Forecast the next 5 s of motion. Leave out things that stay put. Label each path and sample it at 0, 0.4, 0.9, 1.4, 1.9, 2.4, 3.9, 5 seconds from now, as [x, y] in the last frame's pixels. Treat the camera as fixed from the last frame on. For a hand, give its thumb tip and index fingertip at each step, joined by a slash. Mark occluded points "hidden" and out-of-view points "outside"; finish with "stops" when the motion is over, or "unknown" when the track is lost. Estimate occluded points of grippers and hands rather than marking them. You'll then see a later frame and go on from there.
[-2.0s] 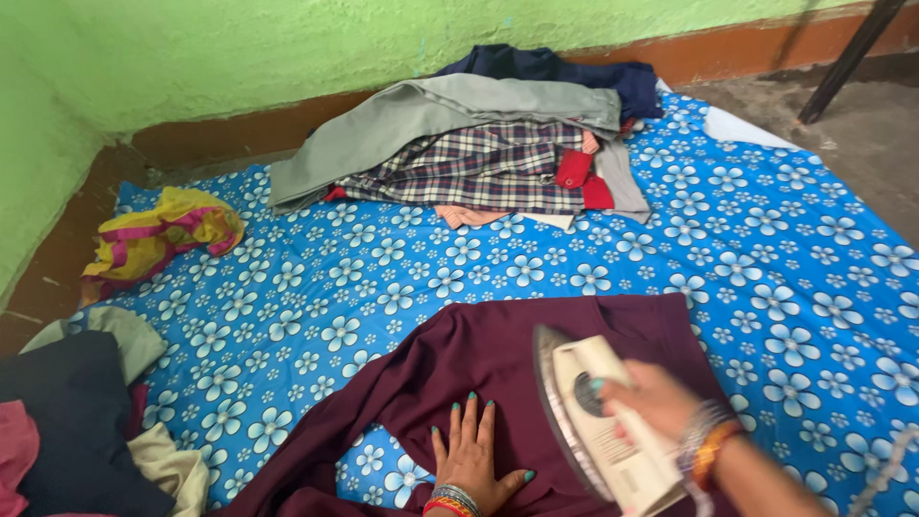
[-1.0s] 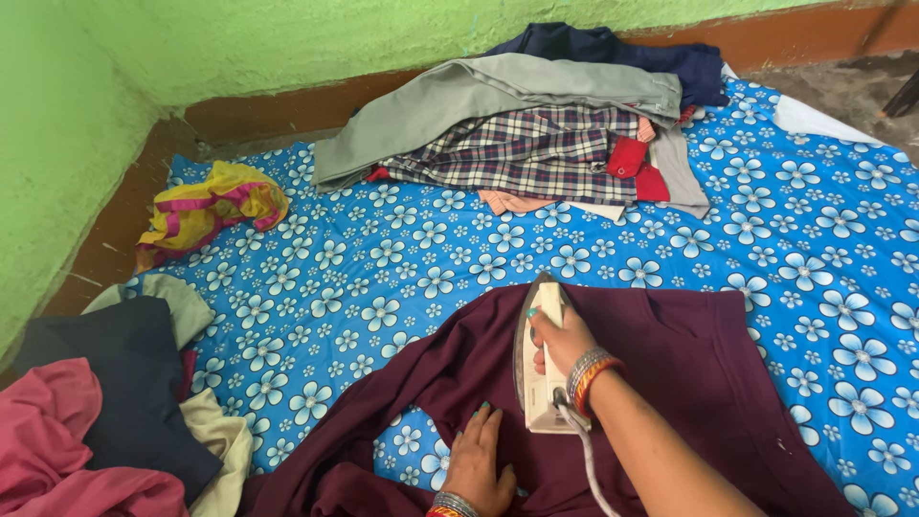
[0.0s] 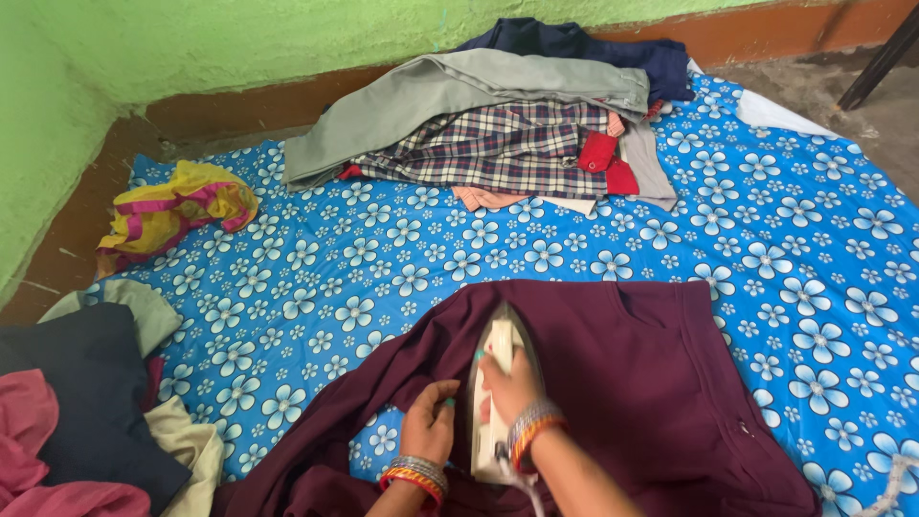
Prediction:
cream electric iron: [503, 398] [541, 376] [603, 375] [621, 372] [666, 374] [664, 359] [719, 364] [629, 368]
left hand: [448, 404]/[455, 384] [506, 414]/[496, 372] [516, 426]/[499, 376] [531, 439]/[498, 374] [538, 450]/[497, 372] stops
right hand: [481, 354]/[491, 357] [523, 336]/[532, 333] [591, 334]/[596, 331] [613, 326]/[616, 330] [665, 322]/[663, 332] [655, 309]/[657, 315] [723, 311]/[723, 317] [615, 328]/[610, 322]

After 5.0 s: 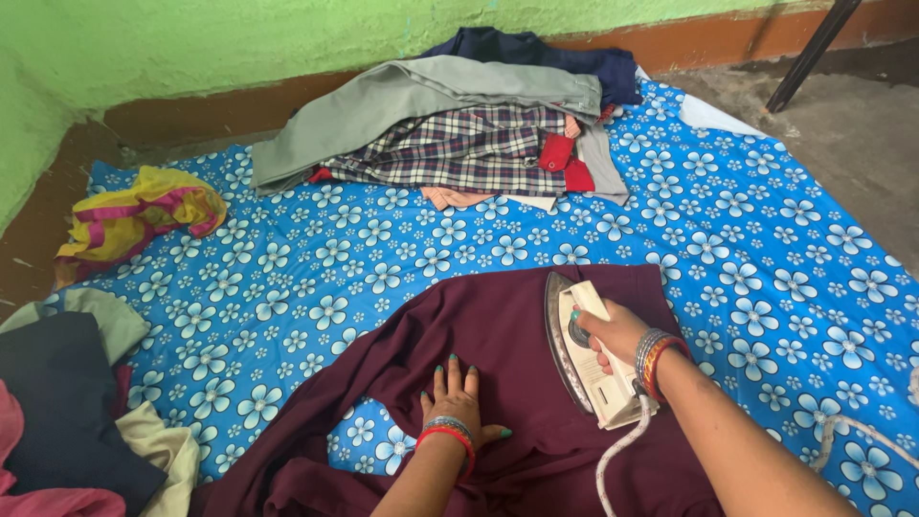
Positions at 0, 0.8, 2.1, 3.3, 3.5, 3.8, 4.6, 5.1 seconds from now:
cream electric iron: [592, 355] [552, 356] [570, 365] [791, 400] [811, 387] stops
maroon trousers: [505, 382] [505, 382] [505, 382] [505, 382] [505, 382] [525, 378] [586, 376] [580, 372]
left hand: [511, 436]/[470, 365] [509, 440]/[469, 365] [461, 416]/[450, 389] [530, 430]/[503, 375] [518, 431]/[503, 380] [443, 440]/[450, 419] [518, 432]/[528, 408] [402, 424]/[388, 403]
right hand: [577, 318]/[573, 312] [542, 310]/[543, 314] [552, 324]/[549, 322] [769, 349]/[791, 317] [664, 345]/[674, 319] [658, 358]/[690, 330] [663, 340]/[656, 321] [523, 404]/[516, 404]

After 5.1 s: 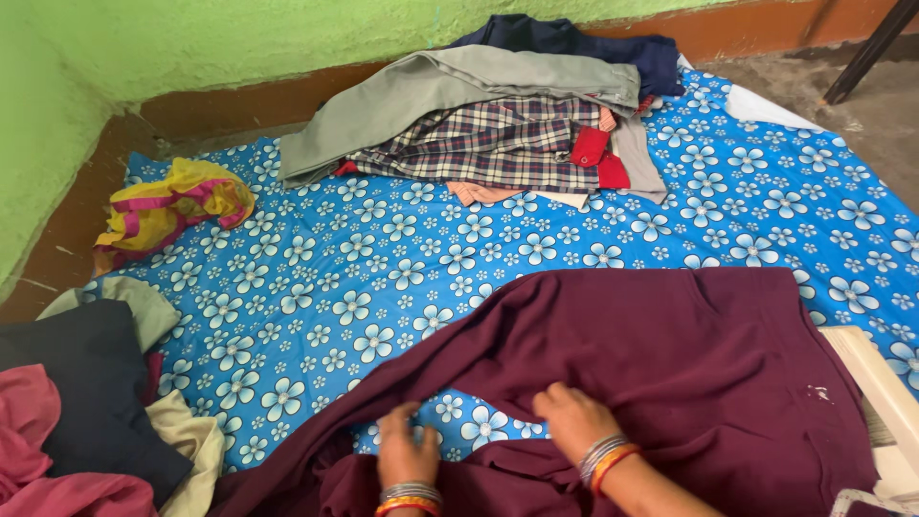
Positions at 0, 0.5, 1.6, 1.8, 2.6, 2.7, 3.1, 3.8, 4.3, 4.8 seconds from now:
maroon trousers: [617, 385] [625, 362] [642, 388] [634, 386] [630, 378] [628, 373] [618, 370] [594, 380] stops
left hand: [427, 423]/[414, 402] [352, 355]/[347, 340] [468, 346]/[474, 345] [469, 346]/[474, 349] [446, 336]/[438, 321] [430, 320]/[424, 313] [366, 238]/[369, 239] [307, 327]/[299, 320] [544, 479]/[545, 457] [475, 405]/[476, 381]
right hand: [551, 410]/[544, 409] [616, 400]/[610, 395] [632, 424]/[630, 409] [641, 424]/[640, 409] [650, 416]/[650, 407] [649, 403]/[649, 397] [689, 331]/[693, 320] [633, 372]/[636, 364] [627, 353]/[626, 348] [626, 433]/[627, 424]

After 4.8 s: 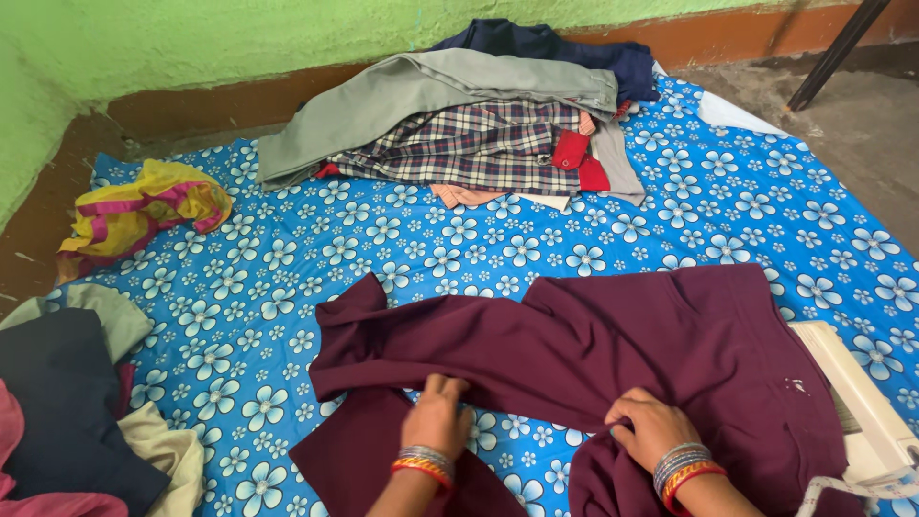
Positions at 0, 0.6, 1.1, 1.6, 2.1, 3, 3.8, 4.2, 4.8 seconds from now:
maroon trousers: [589, 376] [571, 384] [570, 368] [576, 373] [568, 372] [575, 359] [573, 358] [575, 357] [566, 356]
left hand: [465, 410]/[465, 385] [468, 435]/[478, 404] [473, 430]/[486, 397] [462, 436]/[468, 409] [446, 414]/[443, 386] [329, 346]/[313, 343] [321, 388]/[287, 375] [290, 500]/[267, 483] [308, 360]/[309, 370]
right hand: [616, 432]/[616, 423] [548, 309]/[538, 289] [622, 292]/[635, 274] [686, 384]/[698, 389] [628, 329]/[641, 309] [541, 432]/[537, 400] stops

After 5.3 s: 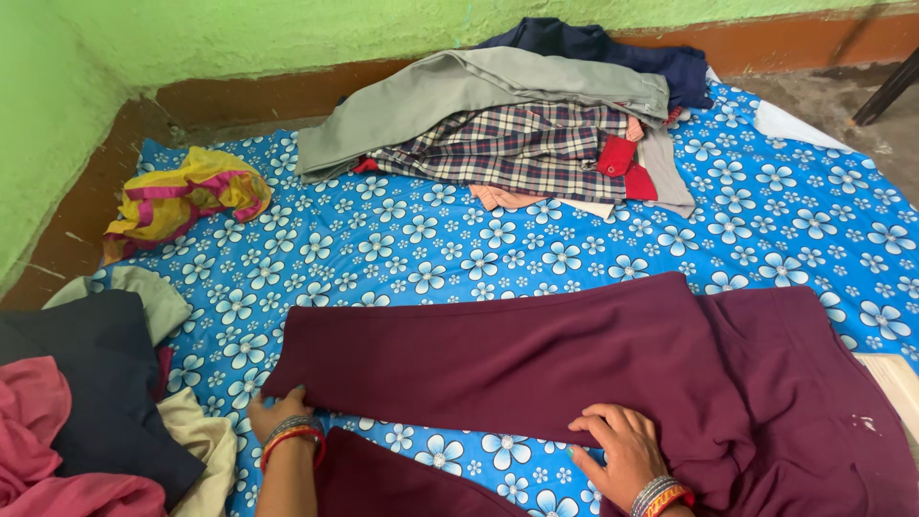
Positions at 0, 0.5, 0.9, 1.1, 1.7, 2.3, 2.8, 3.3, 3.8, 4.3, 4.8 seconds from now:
cream electric iron: [896, 402] [896, 402] [896, 402] [896, 402] [896, 402] [896, 402] [896, 402] [896, 402] outside [760, 433] [608, 362]
left hand: [301, 388]/[260, 392] [564, 421]/[568, 381] [395, 365]/[374, 344] [399, 350]/[390, 327] [475, 358]/[474, 331] [558, 417]/[547, 347] [560, 445]/[553, 346] [652, 480]/[653, 438] [651, 512]/[653, 451] [532, 419]/[506, 373] [529, 422]/[503, 375]
right hand: [575, 452]/[572, 423] [574, 450]/[573, 422] [575, 446]/[575, 426] [577, 445]/[578, 428] [575, 444]/[577, 429] [587, 405]/[595, 392] [615, 448]/[612, 427] [901, 407]/outside outside [717, 383]/[712, 389] [597, 326]/[609, 332]

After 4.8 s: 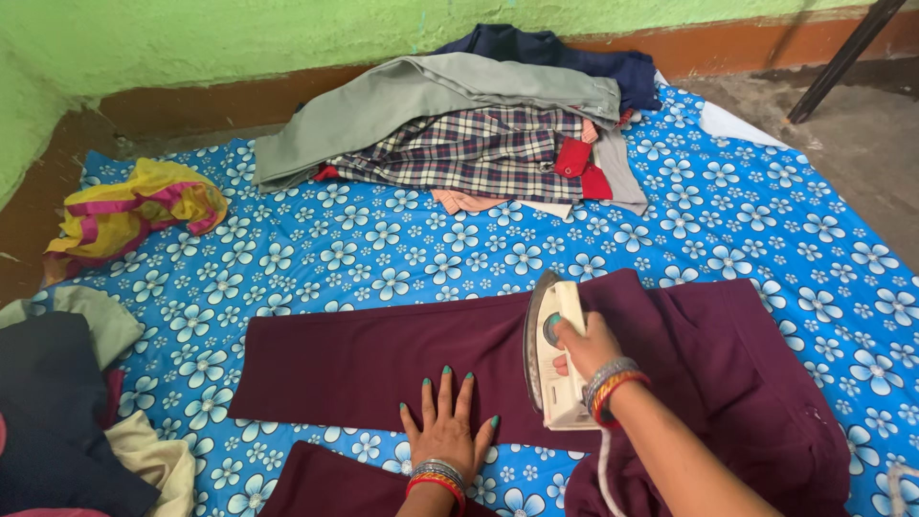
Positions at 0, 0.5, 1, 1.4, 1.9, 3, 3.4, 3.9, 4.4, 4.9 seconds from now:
cream electric iron: [560, 356] [552, 390] [570, 421] [526, 382] [560, 388] [559, 400] [571, 382] [504, 403] [500, 385] [549, 374]
left hand: [493, 421]/[467, 375] [493, 422]/[467, 374] [497, 422]/[469, 374] [491, 423]/[464, 373] [492, 421]/[466, 374] [472, 333]/[469, 302] [478, 368]/[463, 329] [413, 384]/[392, 350] stops
right hand: [556, 320]/[569, 326] [546, 355]/[560, 358] [553, 381]/[561, 380] [506, 353]/[520, 349] [552, 348]/[561, 350] [543, 372]/[550, 369] [552, 354]/[565, 354] [489, 381]/[498, 373] [488, 357]/[502, 354] [552, 336]/[562, 340]

